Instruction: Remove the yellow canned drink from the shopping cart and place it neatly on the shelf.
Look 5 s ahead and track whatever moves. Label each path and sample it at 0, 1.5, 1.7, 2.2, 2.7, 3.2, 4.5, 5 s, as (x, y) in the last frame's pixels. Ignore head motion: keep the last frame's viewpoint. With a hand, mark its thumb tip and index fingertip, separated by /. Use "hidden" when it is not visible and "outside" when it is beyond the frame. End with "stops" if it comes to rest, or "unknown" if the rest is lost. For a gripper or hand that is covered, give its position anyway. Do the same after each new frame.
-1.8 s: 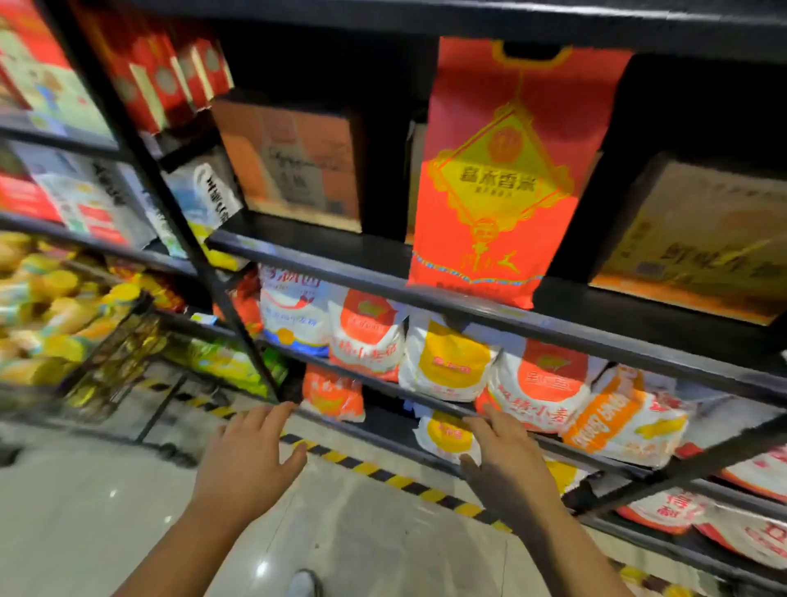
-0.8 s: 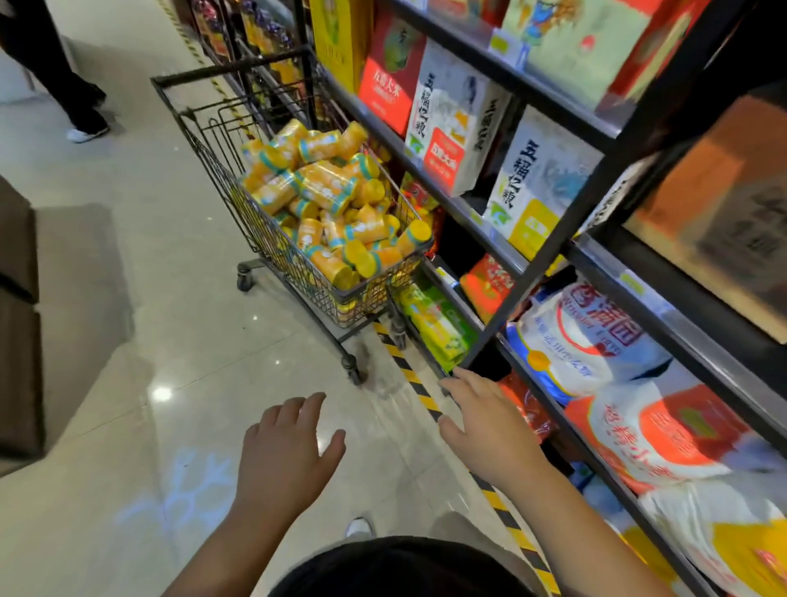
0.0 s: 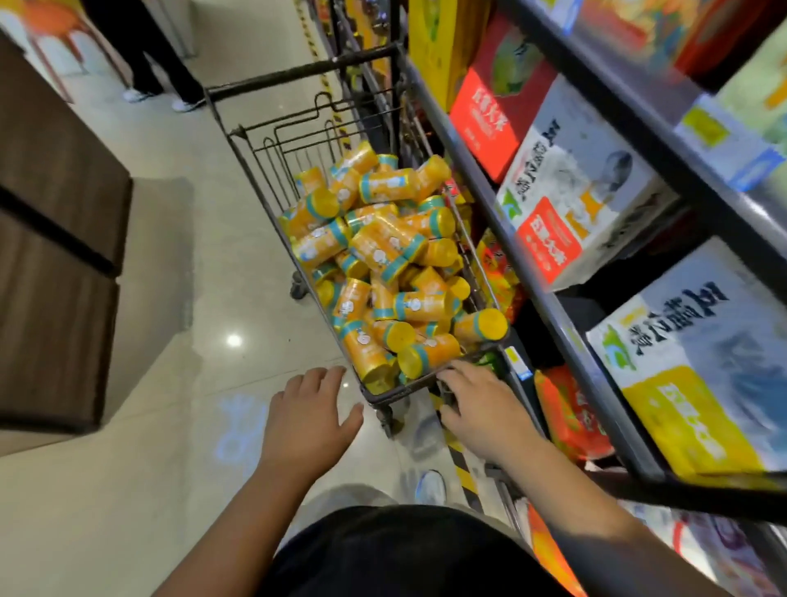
yellow can with teal band: (365, 352) (369, 341) (364, 313) (369, 288) (369, 272) (381, 278) hidden hidden
yellow can with teal band: (428, 356) (419, 355) (418, 358) (422, 356) (420, 323) (447, 327) hidden hidden
left hand: (359, 405)/(341, 371) (352, 346)/(371, 323) (355, 328)/(369, 291) (365, 268)/(362, 278) (380, 244)/(398, 283) (398, 287)/(406, 277) unknown
right hand: (442, 401)/(439, 367) (406, 362)/(420, 331) (407, 370)/(420, 333) (436, 357)/(424, 329) (405, 325)/(427, 311) (431, 296)/(452, 311) unknown

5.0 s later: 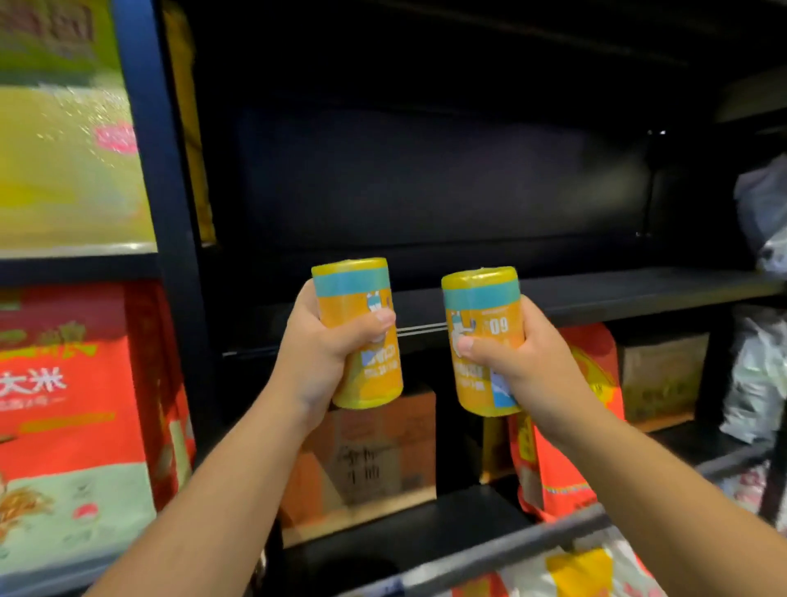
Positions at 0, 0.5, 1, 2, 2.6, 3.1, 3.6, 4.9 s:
yellow can with teal band: (358, 332) (339, 292) (334, 288) (310, 273) (270, 268) stops
yellow can with teal band: (486, 341) (432, 276) (428, 277) (416, 266) (411, 261) (409, 264) (379, 268) (299, 264)
left hand: (392, 322)/(365, 295) (376, 279)/(332, 250) (378, 275)/(328, 252) (360, 296)/(328, 290) (324, 292)/(277, 299) (319, 296)/(280, 296) (334, 313)/(317, 308) (333, 312)/(315, 312)
right hand: (459, 344)/(468, 314) (413, 276)/(419, 258) (419, 283)/(419, 255) (424, 309)/(401, 281) (420, 307)/(407, 273) (420, 312)/(400, 281) (390, 311)/(369, 286) (309, 303)/(302, 284)

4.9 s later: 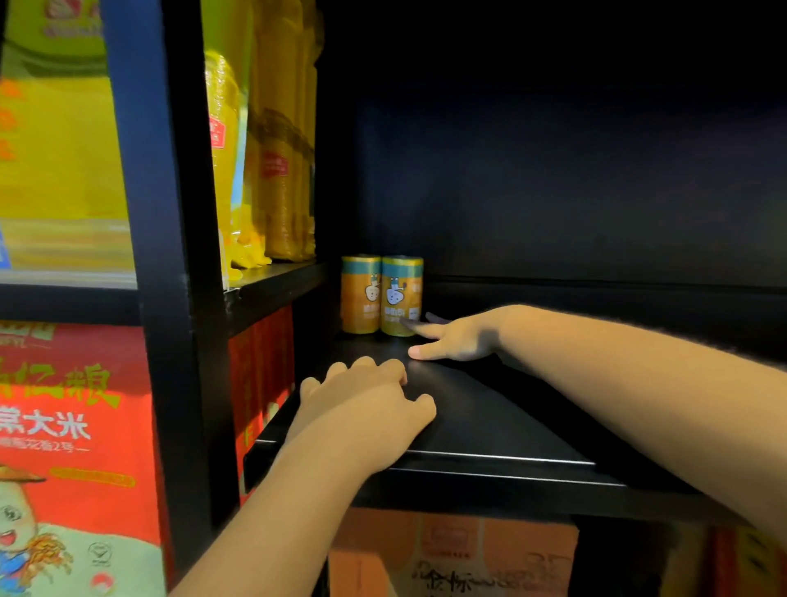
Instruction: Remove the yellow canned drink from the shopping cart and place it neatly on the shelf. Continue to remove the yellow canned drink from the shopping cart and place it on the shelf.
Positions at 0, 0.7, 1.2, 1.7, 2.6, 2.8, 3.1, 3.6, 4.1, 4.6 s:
left hand: (429, 388)/(406, 375) (481, 402)/(449, 385) outside unknown
right hand: (405, 351)/(403, 320) (632, 478)/(595, 430) outside unknown

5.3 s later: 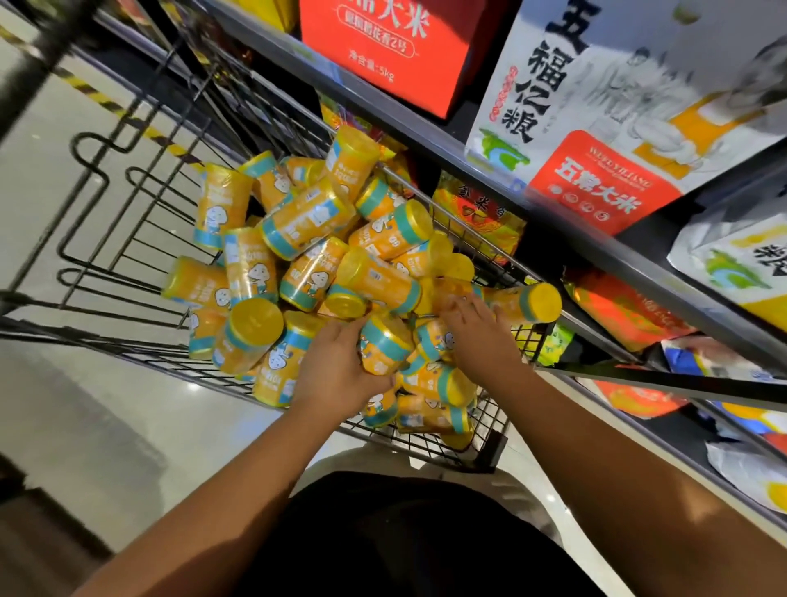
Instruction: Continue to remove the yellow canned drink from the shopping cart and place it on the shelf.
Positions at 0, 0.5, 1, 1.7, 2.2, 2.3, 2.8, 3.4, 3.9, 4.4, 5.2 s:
yellow can with teal band: (385, 343) (389, 356) (423, 359) (658, 520) outside outside hidden hidden hidden hidden hidden
yellow can with teal band: (439, 336) (476, 335) (529, 374) (759, 596) outside outside hidden hidden hidden hidden hidden
left hand: (396, 381)/(372, 322) (402, 398)/(369, 352) (468, 355)/(429, 298) (715, 562)/(662, 462) outside outside unknown
right hand: (454, 337)/(447, 302) (467, 365)/(500, 341) (517, 394)/(515, 351) outside/(751, 544) outside outside unknown

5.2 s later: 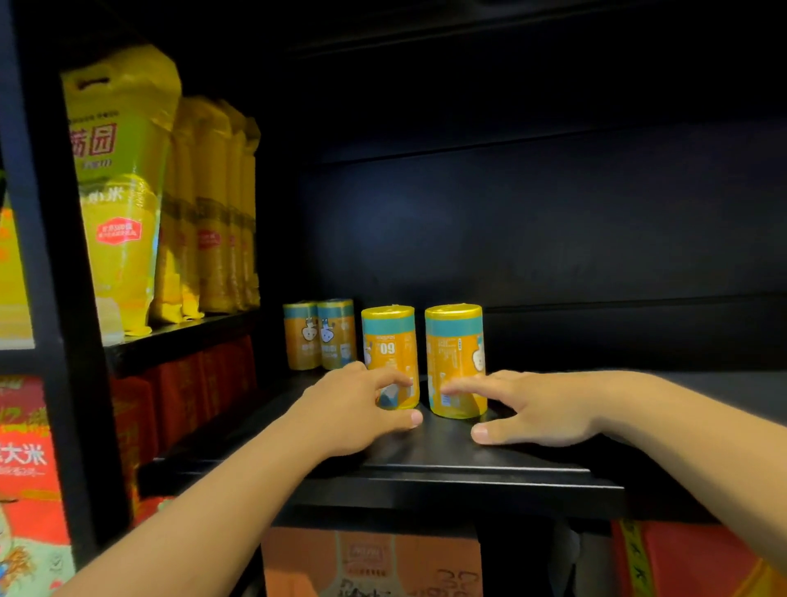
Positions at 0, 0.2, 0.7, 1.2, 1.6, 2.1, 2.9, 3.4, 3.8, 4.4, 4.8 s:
yellow can with teal band: (391, 357) (386, 350) (374, 339) stops
yellow can with teal band: (455, 361) (443, 353) (443, 347) (442, 347) (440, 347) (440, 345) (416, 335) (408, 330) stops
left hand: (424, 413)/(414, 378) (417, 405)/(402, 363) (409, 384)/(391, 355) (387, 373)/(366, 358) (401, 370)/(375, 361) (383, 386)/(349, 381) (343, 405)/(335, 390) (345, 403)/(335, 391) (340, 405)/(329, 408) (344, 458)/(341, 434) outside
right hand: (464, 430)/(436, 384) (444, 400)/(422, 370) (446, 395)/(426, 365) (451, 394)/(428, 366) (452, 397)/(430, 367) (450, 398)/(434, 377) (381, 391)/(406, 372) (349, 388)/(397, 359) (381, 394)/(406, 370) (476, 477)/(486, 444) outside

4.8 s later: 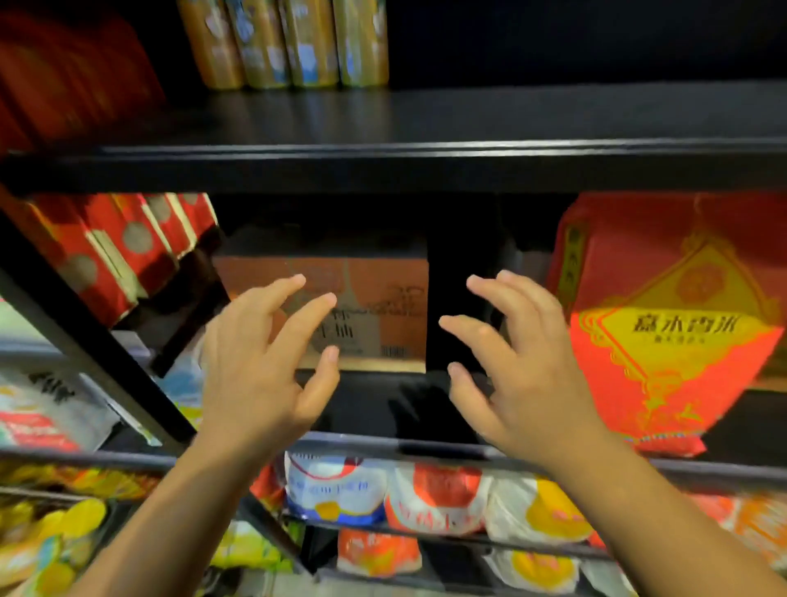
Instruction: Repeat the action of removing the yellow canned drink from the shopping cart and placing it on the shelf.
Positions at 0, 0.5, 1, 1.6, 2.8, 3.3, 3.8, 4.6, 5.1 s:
left hand: (326, 344)/(321, 296) (330, 577)/(312, 539) outside outside outside outside outside outside outside
right hand: (458, 357)/(454, 321) (456, 552)/(443, 524) outside outside outside outside outside outside outside

